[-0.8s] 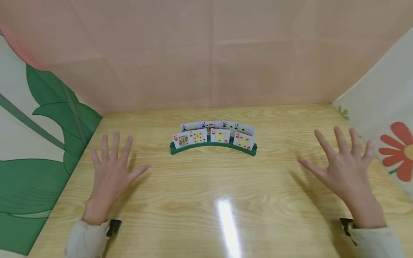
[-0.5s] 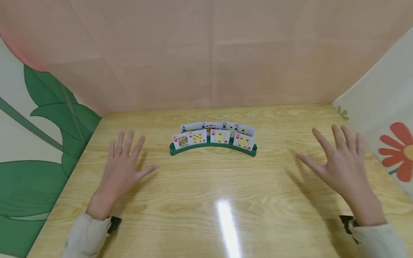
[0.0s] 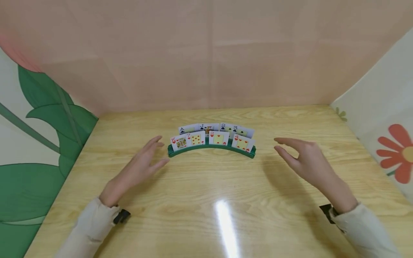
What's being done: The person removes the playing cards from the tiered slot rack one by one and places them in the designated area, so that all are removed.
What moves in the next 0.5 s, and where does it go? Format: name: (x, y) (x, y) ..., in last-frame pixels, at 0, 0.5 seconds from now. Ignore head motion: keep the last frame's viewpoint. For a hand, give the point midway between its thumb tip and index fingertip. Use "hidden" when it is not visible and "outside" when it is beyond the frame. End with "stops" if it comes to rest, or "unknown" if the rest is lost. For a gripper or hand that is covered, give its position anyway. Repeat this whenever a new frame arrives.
left hand: (173, 150) (184, 147)
right hand: (284, 145) (263, 139)

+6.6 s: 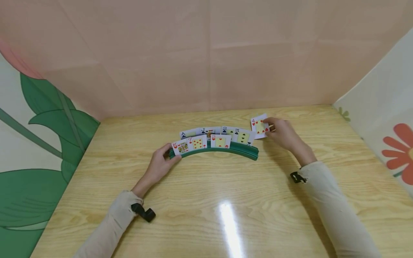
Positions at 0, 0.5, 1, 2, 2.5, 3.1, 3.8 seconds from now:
right hand: (273, 127) (271, 134) (271, 134) (271, 133) (271, 127) (266, 121) (248, 124)

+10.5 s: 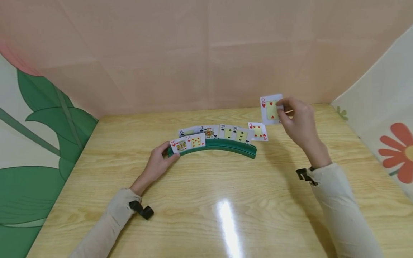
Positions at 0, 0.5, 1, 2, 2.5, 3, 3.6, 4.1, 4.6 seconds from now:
two of hearts playing card: (272, 110) (276, 114) (278, 121) (278, 131) stops
right hand: (287, 107) (289, 112) (288, 119) (286, 130) (286, 132) (286, 132) (284, 128) (281, 123) (274, 118)

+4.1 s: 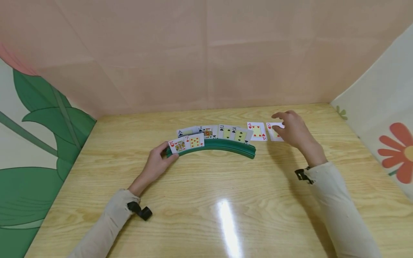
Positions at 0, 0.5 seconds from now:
right hand: (281, 123) (273, 118)

